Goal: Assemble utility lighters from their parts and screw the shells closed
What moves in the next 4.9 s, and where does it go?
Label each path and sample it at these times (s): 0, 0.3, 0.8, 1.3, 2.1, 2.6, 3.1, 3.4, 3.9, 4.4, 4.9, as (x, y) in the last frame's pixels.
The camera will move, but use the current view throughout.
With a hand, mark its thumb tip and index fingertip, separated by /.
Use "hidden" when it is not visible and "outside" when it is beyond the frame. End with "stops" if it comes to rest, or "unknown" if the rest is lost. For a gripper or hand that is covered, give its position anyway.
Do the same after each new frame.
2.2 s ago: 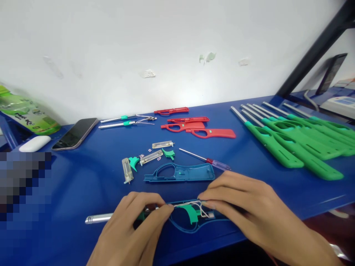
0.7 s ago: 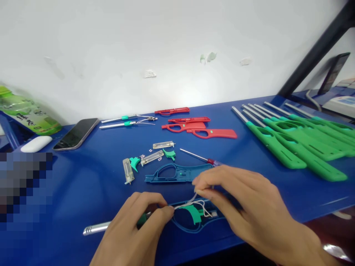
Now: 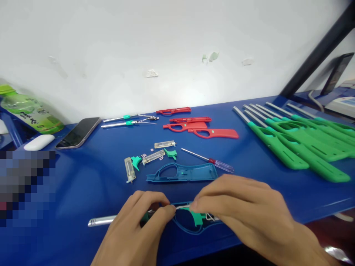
blue lighter body with metal nozzle and green trigger: (189, 217) (189, 218) (190, 216) (189, 215) (190, 214) (188, 213) (185, 215) stops
clear gas reservoir: (165, 144) (165, 144) (165, 144) (165, 144) (165, 144) (165, 144) (164, 145) (163, 141) (160, 135) (209, 136) (209, 164)
left hand: (157, 215)/(176, 212) (154, 215)/(177, 212) (166, 217)/(176, 211) (163, 215)/(178, 201) (173, 215)/(186, 201) (170, 213)/(186, 196) (161, 209)/(176, 191) (123, 181)/(124, 172) (139, 169)/(149, 167) (158, 166)/(156, 157) (160, 172)/(161, 161)
right hand: (210, 202)/(193, 213) (220, 200)/(195, 221) (218, 205)/(199, 213) (215, 204)/(196, 213) (208, 193)/(197, 189) (172, 154)/(169, 152) (163, 148)/(158, 139) (163, 152)/(158, 143) (162, 146)/(158, 136) (202, 135)/(195, 129) (212, 161)/(228, 169)

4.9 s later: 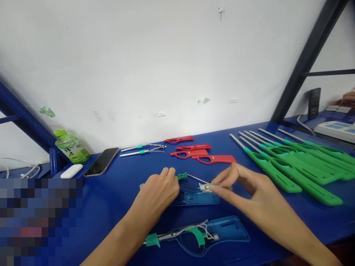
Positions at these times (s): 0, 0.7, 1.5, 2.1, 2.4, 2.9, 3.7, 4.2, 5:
clear gas reservoir: (210, 188) (213, 186) (215, 185) (213, 182) (216, 183) (217, 190) (219, 193) (219, 194) (218, 198)
small pale plastic clip: hidden hidden (174, 200) (181, 192) (187, 187) (191, 188) (200, 192) (202, 192) (205, 197)
left hand: (171, 197)/(171, 186) (163, 189)/(167, 188) (169, 199)/(171, 197) (172, 191)/(172, 200) (187, 186)/(187, 185) (192, 184)/(189, 185) (202, 186)/(198, 194) (202, 186)/(196, 189) (208, 189)/(206, 190)
right hand: (210, 185)/(225, 192) (213, 184)/(220, 190) (214, 185)/(215, 186) (217, 184)/(206, 177) (218, 183)/(207, 182) (220, 194)/(208, 184) (220, 197)/(211, 189) (220, 197)/(212, 192) (222, 200)/(214, 198)

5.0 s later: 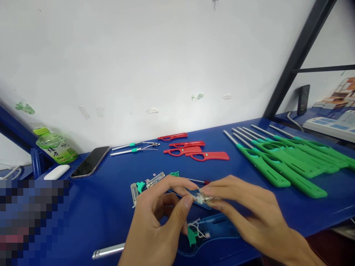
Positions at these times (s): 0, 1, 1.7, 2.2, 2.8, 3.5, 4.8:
blue lighter body with metal nozzle and green trigger: (189, 238) (189, 238) (189, 238) (189, 238) (197, 231) stops
clear gas reservoir: (207, 198) (207, 201) (206, 207) (210, 198) (216, 221) (208, 211) (215, 222)
small pale plastic clip: (195, 197) (199, 200) (201, 207) (203, 201) (215, 230) (205, 219) hidden
left hand: (198, 189)/(197, 189) (201, 186)/(195, 215) (204, 190)/(195, 223) (199, 191)/(196, 226) (187, 219)/(195, 220) (185, 223)/(196, 218) (182, 226)/(194, 224)
right hand: (212, 199)/(204, 197) (215, 201)/(207, 199) (221, 204)/(198, 206) (218, 203)/(201, 195) (204, 215)/(208, 224) (207, 212)/(209, 220) (204, 232)/(204, 226)

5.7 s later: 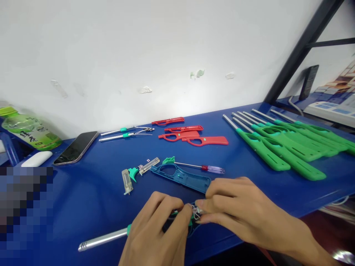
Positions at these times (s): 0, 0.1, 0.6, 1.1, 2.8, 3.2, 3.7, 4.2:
blue lighter body with metal nozzle and green trigger: (192, 219) (192, 220) (191, 220) (185, 219) (186, 220) (180, 219) stops
clear gas reservoir: (201, 211) (201, 211) (200, 211) (206, 201) (204, 203) (205, 204) (204, 204) (212, 201)
left hand: (175, 216)/(191, 209) (176, 216)/(191, 210) (177, 218)/(191, 210) (168, 216)/(181, 203) (183, 226)/(184, 204) (185, 224)/(193, 206) (184, 225)/(192, 207) (184, 227)/(193, 210)
right hand: (202, 220)/(199, 214) (203, 220)/(198, 214) (202, 221)/(199, 215) (200, 207)/(197, 203) (214, 206)/(195, 201) (212, 205)/(193, 201) (210, 207)/(195, 202) (221, 192)/(207, 192)

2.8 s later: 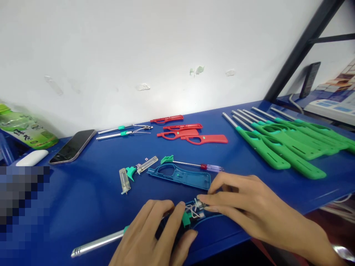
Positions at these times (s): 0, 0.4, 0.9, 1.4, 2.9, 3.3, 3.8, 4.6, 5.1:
blue lighter body with metal nozzle and green trigger: (184, 219) (178, 218) (178, 216) (178, 217) (177, 217) (174, 218) (175, 223) stops
blue lighter shell half: (181, 176) (181, 176) (181, 176) (181, 176) (181, 176) (177, 176) (190, 182) (194, 212) (192, 213)
clear gas reservoir: (203, 202) (203, 203) (203, 203) (210, 200) (210, 201) (210, 201) (210, 201) hidden hidden
left hand: (181, 226)/(182, 204) (183, 224)/(191, 205) (182, 225)/(190, 207) (182, 227)/(191, 209) (184, 227)/(191, 211) (184, 226)/(188, 209) (142, 209)/(155, 186) (148, 224)/(157, 210) (148, 225)/(156, 213)
right hand: (212, 205)/(193, 200) (210, 204)/(191, 201) (209, 206)/(193, 201) (220, 192)/(205, 192) (217, 181)/(207, 179) (188, 189)/(185, 177) (221, 177)/(202, 169) (216, 216)/(204, 196) (214, 218)/(202, 196)

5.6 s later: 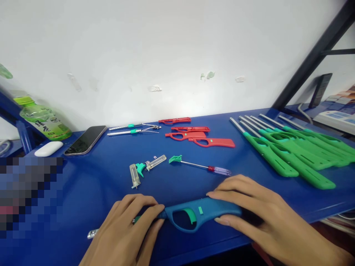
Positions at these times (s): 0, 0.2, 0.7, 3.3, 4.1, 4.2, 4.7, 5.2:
blue lighter body with metal nozzle and green trigger: (184, 218) (184, 218) (185, 217) (187, 211) (183, 208) stops
right hand: (219, 217)/(208, 196) (220, 219)/(207, 195) (221, 216)/(206, 193) (226, 216)/(215, 206) (228, 181)/(215, 170) (225, 173)/(214, 163) (228, 169)/(220, 167) (229, 170)/(220, 168)

